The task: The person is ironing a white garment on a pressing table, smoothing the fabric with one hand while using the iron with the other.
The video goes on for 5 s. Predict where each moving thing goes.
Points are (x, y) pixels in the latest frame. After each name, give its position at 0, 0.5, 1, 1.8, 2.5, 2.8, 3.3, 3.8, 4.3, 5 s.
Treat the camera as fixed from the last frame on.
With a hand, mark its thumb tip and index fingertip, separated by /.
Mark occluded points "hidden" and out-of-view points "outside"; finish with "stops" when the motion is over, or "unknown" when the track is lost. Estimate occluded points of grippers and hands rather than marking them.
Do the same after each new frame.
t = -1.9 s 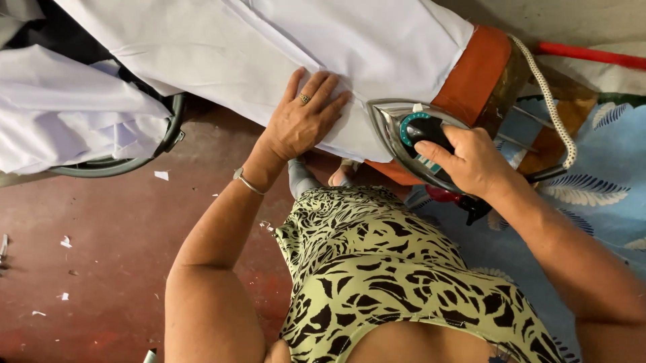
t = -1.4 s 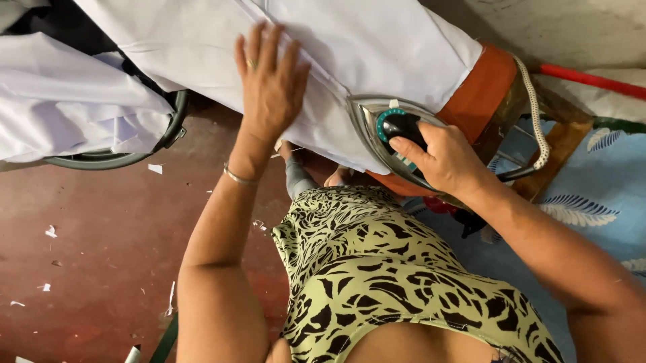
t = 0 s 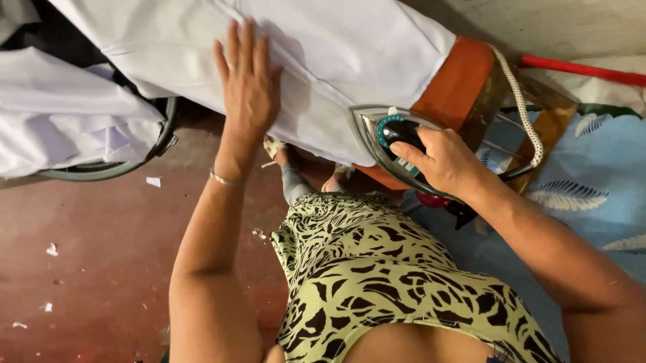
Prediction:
steel clothes iron with black handle and teal dial: (408, 147) (453, 169) (445, 161) (233, 53) (314, 104) (262, 80) (332, 125) (280, 91) (241, 73) (342, 118)
white garment with seams: (283, 61) (292, 62) (298, 56) (277, 56) stops
left hand: (279, 63)/(265, 34) (362, 164)/(367, 122) (329, 91)/(313, 58) (204, 72)/(167, 41) (198, 70)/(165, 39) (199, 69)/(162, 40) (194, 68)/(159, 37) (194, 64)/(153, 31) (192, 66)/(155, 32) (202, 65)/(157, 33)
right hand: (396, 146)/(427, 158) (443, 162)/(459, 175) (450, 149)/(467, 170) (204, 29)/(251, 49) (303, 93)/(317, 103) (231, 58)/(267, 77) (321, 113)/(331, 119) (256, 65)/(284, 88) (216, 47)/(256, 71) (333, 104)/(362, 124)

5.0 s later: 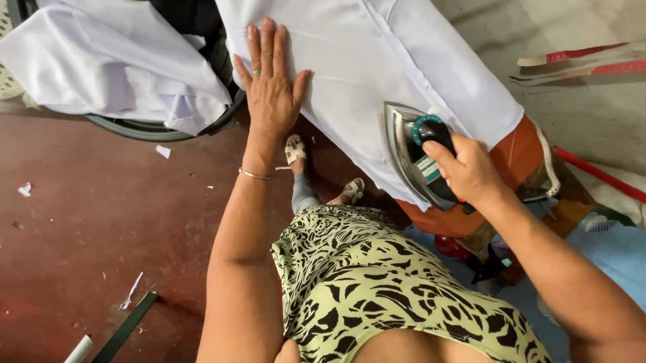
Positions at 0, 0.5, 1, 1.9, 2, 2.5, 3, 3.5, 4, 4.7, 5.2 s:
steel clothes iron with black handle and teal dial: (428, 156) (336, 55) (479, 184) (455, 206) (445, 190) (443, 180) (499, 243) (454, 220) (489, 201) (449, 211) (450, 191)
white garment with seams: (358, 76) (358, 76) (369, 84) (376, 78) (375, 75) (375, 75) (351, 59) (345, 57) stops
left hand: (310, 69)/(280, 29) (265, 60)/(244, 18) (397, 122)/(397, 82) (369, 86)/(343, 33) (369, 81)/(344, 30) (362, 75)/(343, 28) (416, 180)/(456, 133) (399, 168)/(397, 132) (397, 176)/(393, 128) (396, 170)/(384, 120) (398, 172)/(377, 113)
right hand: (427, 143)/(442, 167) (314, 17)/(341, 46) (477, 170)/(471, 182) (445, 208)/(447, 208) (437, 192)/(436, 186) (437, 177)/(431, 184) (494, 249)/(501, 259) (444, 221)/(452, 237) (483, 198)/(490, 218) (436, 215)/(446, 225) (444, 194)/(454, 203)

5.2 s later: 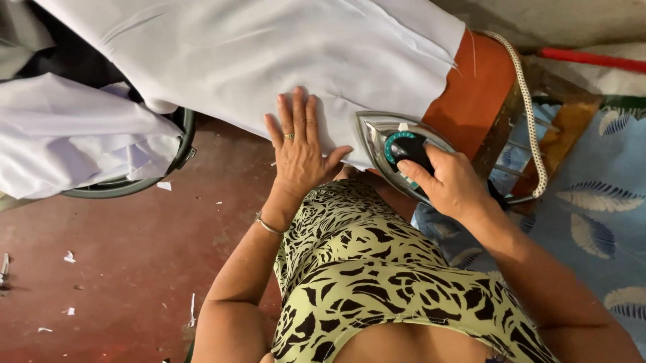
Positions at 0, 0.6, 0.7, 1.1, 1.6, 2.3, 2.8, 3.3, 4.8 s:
steel clothes iron with black handle and teal dial: (409, 156) (356, 123) (371, 133) (344, 120) (317, 115) (292, 99) (220, 46) (154, 4) hidden
left hand: (355, 149)/(311, 97) (318, 135)/(265, 90) (305, 121)/(263, 85) (267, 65)/(230, 24) (193, 41)/(140, 5) (188, 41)/(136, 5) (171, 42)/(119, 10) (174, 43)/(121, 10) (156, 48)/(92, 29)
right hand: (401, 164)/(419, 166) (341, 116)/(373, 127) (352, 126)/(383, 137) (335, 112)/(343, 114) (304, 102)/(323, 116) (283, 84)/(310, 106) (191, 11)/(237, 43) outside unknown

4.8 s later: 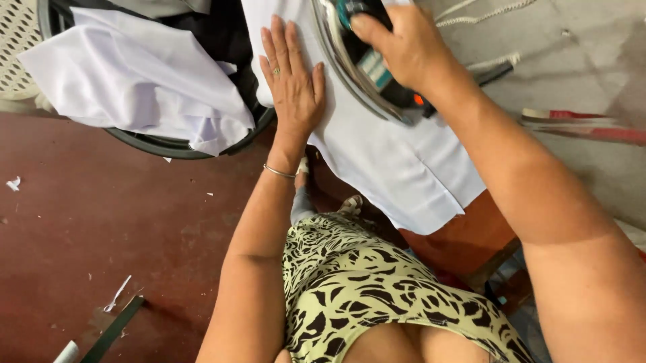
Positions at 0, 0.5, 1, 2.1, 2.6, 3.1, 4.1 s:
steel clothes iron with black handle and teal dial: hidden (328, 45) (376, 95) (396, 73) (456, 124) (500, 274) (416, 154)
white garment with seams: (368, 86) (368, 86) (368, 86) (368, 86) (368, 86) (377, 91) (389, 105)
left hand: (319, 60)/(285, 23) (287, 58)/(266, 37) (283, 58)/(277, 37) (335, 65)/(308, 27) (394, 103)/(386, 57) (444, 145)/(452, 102) (355, 85)/(358, 41)

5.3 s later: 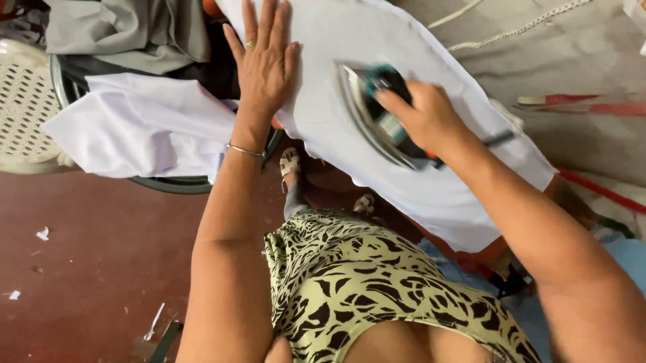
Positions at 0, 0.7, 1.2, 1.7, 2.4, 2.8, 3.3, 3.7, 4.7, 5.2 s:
steel clothes iron with black handle and teal dial: (386, 115) (370, 129) (368, 121) (395, 143) (380, 140) (322, 129) (380, 154) (321, 124) (365, 140) (317, 94)
left hand: (295, 42)/(282, 2) (283, 31)/(284, 5) (316, 37)/outside (331, 15)/outside (252, 87)/(289, 85) (246, 102)/(290, 100) (297, 130)/(296, 111) (304, 131)/(296, 123) (304, 132)/(297, 121) (286, 105)/(253, 75)
right hand: (381, 94)/(406, 114) (367, 122)/(385, 134) (371, 107)/(398, 126) (394, 138)/(407, 150) (371, 132)/(402, 144) (302, 117)/(344, 126) (365, 144)/(399, 154) (299, 111)/(339, 118) (352, 131)/(382, 143) (298, 69)/(335, 89)

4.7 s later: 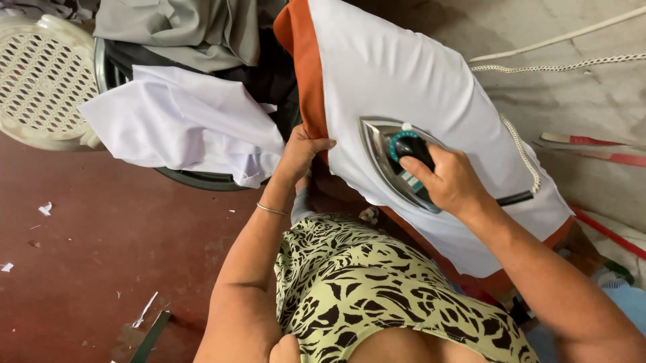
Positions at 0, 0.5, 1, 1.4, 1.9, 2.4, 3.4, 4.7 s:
steel clothes iron with black handle and teal dial: (408, 163) (370, 114) (418, 171) (381, 125) (427, 164) (419, 125) (560, 225) (533, 243)
white garment with seams: (424, 136) (424, 136) (424, 136) (424, 136) (424, 136) (424, 136) (375, 128) (413, 153)
left hand: (341, 145)/(335, 133) (331, 119)/(303, 86) (389, 39)/(387, 1) (377, 3)/(341, 15) outside/(326, 7) (328, 53)/(302, 39) (233, 153)/(230, 157) (439, 193)/(455, 179)
right hand: (397, 153)/(422, 168) (358, 89)/(387, 111) (414, 177)/(417, 138) (365, 130)/(366, 87) (416, 163)/(424, 127) (403, 106)/(414, 61) (568, 220)/(567, 181) (528, 243)/(530, 212)

